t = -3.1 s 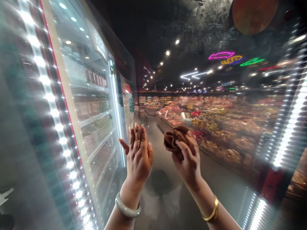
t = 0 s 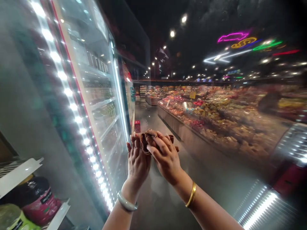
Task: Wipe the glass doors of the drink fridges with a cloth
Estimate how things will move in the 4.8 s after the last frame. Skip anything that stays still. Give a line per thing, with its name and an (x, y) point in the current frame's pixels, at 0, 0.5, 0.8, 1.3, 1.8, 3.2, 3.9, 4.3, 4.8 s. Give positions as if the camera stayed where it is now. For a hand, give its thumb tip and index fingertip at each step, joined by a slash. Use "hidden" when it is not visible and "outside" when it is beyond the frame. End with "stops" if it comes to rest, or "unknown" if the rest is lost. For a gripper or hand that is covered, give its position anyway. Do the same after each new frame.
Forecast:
brown cloth: (152, 141) (161, 142) (180, 134) (194, 137) (209, 146) (260, 165) outside outside outside
red-framed glass fridge door: (175, 141) (175, 141) (175, 141) (175, 141) (175, 141) (240, 140) (257, 147) (263, 151) (251, 152)
left hand: (147, 151)/(141, 140) (157, 151)/(152, 139) (164, 153)/(162, 140) (180, 157)/(178, 143) (199, 163)/(199, 148) (242, 182)/(253, 164) (271, 192)/(288, 174) (288, 202)/outside (282, 213)/(300, 196)
right hand: (156, 150)/(149, 146) (166, 151)/(161, 147) (182, 147)/(179, 141) (195, 152)/(193, 146) (214, 161)/(212, 156) (263, 180)/(267, 175) (306, 199)/outside outside outside

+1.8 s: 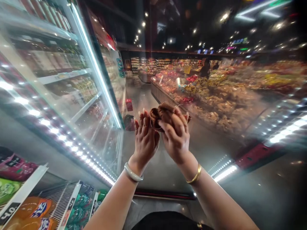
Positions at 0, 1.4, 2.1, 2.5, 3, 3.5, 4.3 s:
brown cloth: (163, 116) (203, 131) (240, 148) (236, 155) (242, 165) (238, 166) (195, 172)
red-framed glass fridge door: (161, 109) (180, 109) (188, 113) (190, 116) (185, 118) (184, 121) (170, 126)
left hand: (157, 132)/(151, 118) (188, 145)/(193, 129) (209, 151)/(220, 136) (220, 157)/(234, 144) (215, 164)/(228, 152) (208, 171)/(218, 159) (165, 173)/(170, 161)
right hand: (167, 129)/(163, 125) (203, 143)/(203, 138) (233, 154)/(238, 153) (233, 161)/(236, 161) (238, 168)/(240, 169) (235, 173)/(236, 173) (193, 175)/(191, 174)

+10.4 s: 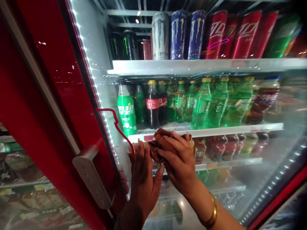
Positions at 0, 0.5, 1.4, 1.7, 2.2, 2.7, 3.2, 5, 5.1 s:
brown cloth: (163, 144) (186, 144) (194, 140) (211, 148) (216, 153) (219, 153) (215, 157) (219, 140) (228, 144)
left hand: (157, 166)/(148, 148) (166, 163)/(162, 147) (221, 191)/(209, 153) (208, 163)/(224, 158) (218, 164)/(224, 160) (217, 160)/(227, 159) (205, 161)/(216, 157) (221, 145)/(229, 141) (228, 148)/(236, 147)
right hand: (167, 158)/(160, 154) (191, 155)/(187, 151) (221, 182)/(202, 149) (229, 167)/(220, 150) (229, 157)/(233, 143) (222, 158)/(223, 144) (224, 157)/(226, 141) (259, 153)/(255, 150) (260, 153)/(256, 149)

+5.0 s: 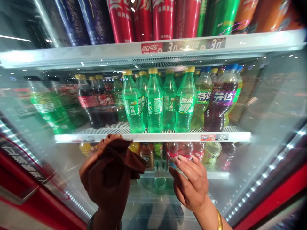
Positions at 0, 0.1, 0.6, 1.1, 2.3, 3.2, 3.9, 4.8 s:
brown cloth: (118, 155) (134, 161) (149, 164) (164, 172) (162, 160) (215, 171) (232, 156) (281, 143)
left hand: (130, 161)/(120, 159) (139, 165)/(134, 167) (150, 169)/(149, 161) (160, 171)/(164, 167) (158, 165)/(165, 160) (213, 178)/(223, 172) (233, 167)/(249, 155) (283, 158)/(304, 147)
right hand: (179, 177)/(171, 172) (179, 176)/(171, 171) (180, 169)/(177, 157) (180, 170)/(177, 158) (197, 165)/(200, 156) (224, 165)/(229, 152) (248, 165)/(252, 154) (288, 167)/outside

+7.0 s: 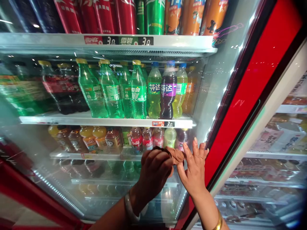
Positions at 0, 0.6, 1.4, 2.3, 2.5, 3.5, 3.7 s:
brown cloth: (171, 155) (149, 152) (151, 161) (133, 160) (113, 144) (95, 152) (104, 159)
left hand: (168, 162)/(172, 161) (148, 157)/(153, 154) (149, 166)/(153, 164) (130, 165)/(135, 162) (113, 151)/(112, 146) (95, 158)/(96, 153) (105, 166)/(106, 162)
right hand: (181, 159)/(185, 145) (168, 163)/(164, 151) (165, 163)/(163, 150) (145, 160)/(142, 149) (144, 160)/(141, 148) (131, 161)/(129, 147) (122, 163)/(117, 150)

